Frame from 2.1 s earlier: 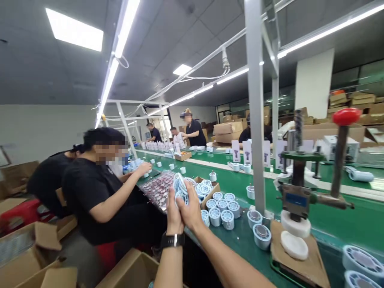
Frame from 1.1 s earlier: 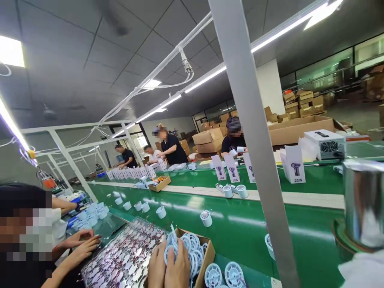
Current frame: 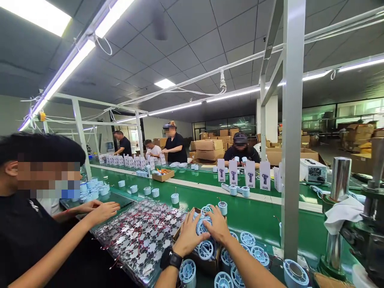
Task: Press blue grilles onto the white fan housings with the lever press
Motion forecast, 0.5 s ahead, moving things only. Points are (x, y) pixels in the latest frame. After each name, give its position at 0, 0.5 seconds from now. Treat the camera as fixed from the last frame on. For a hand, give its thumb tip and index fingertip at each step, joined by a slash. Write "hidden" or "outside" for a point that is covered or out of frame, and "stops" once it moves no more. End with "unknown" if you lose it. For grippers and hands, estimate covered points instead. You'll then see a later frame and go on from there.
left hand: (210, 235)/(202, 214) (209, 243)/(204, 217)
right hand: (204, 222)/(206, 214) (206, 213)/(208, 205)

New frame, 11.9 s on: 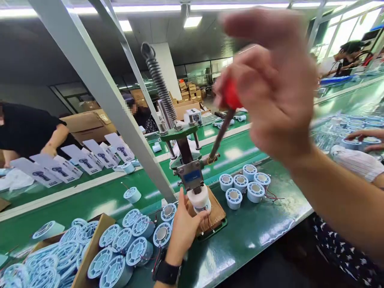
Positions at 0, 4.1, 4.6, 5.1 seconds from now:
press lever with red knob: (223, 126) (199, 114) stops
pale blue fan housing: (201, 207) (246, 205) stops
pale blue fan housing: hidden (204, 269) (203, 274) (199, 254)
round blue grille: (201, 205) (247, 202) stops
right hand: (239, 89)/(224, 51) (212, 270)/(199, 244) (210, 273)/(198, 245) (218, 136)/(206, 107)

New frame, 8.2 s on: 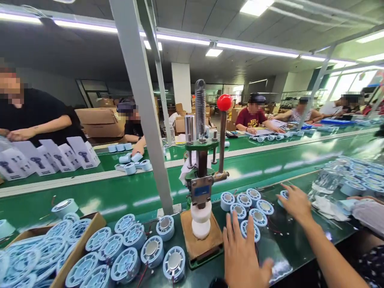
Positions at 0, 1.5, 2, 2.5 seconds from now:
pale blue fan housing: (175, 263) hidden hidden (218, 282)
round blue grille: hidden hidden (20, 265) (183, 286)
left hand: (264, 254)/(249, 218) outside/(25, 261) (23, 255)/(34, 246) outside/(177, 280)

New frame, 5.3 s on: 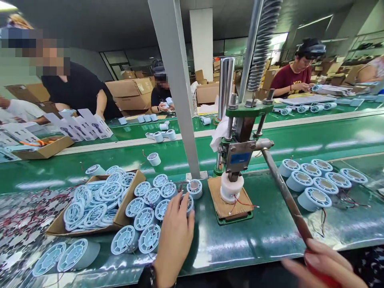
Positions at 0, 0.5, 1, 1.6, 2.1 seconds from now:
pale blue fan housing: (230, 193) (230, 193) (233, 193) (271, 179) (271, 179)
pale blue fan housing: (187, 205) (203, 214) (206, 217) (206, 217) (227, 237)
round blue grille: (230, 190) (230, 190) (234, 189) (272, 176) (272, 176)
round blue grille: hidden hidden (102, 193) (152, 214) (192, 231)
left hand: (193, 209)/(191, 193) (206, 220)/(203, 205) (107, 190)/(110, 183) unknown

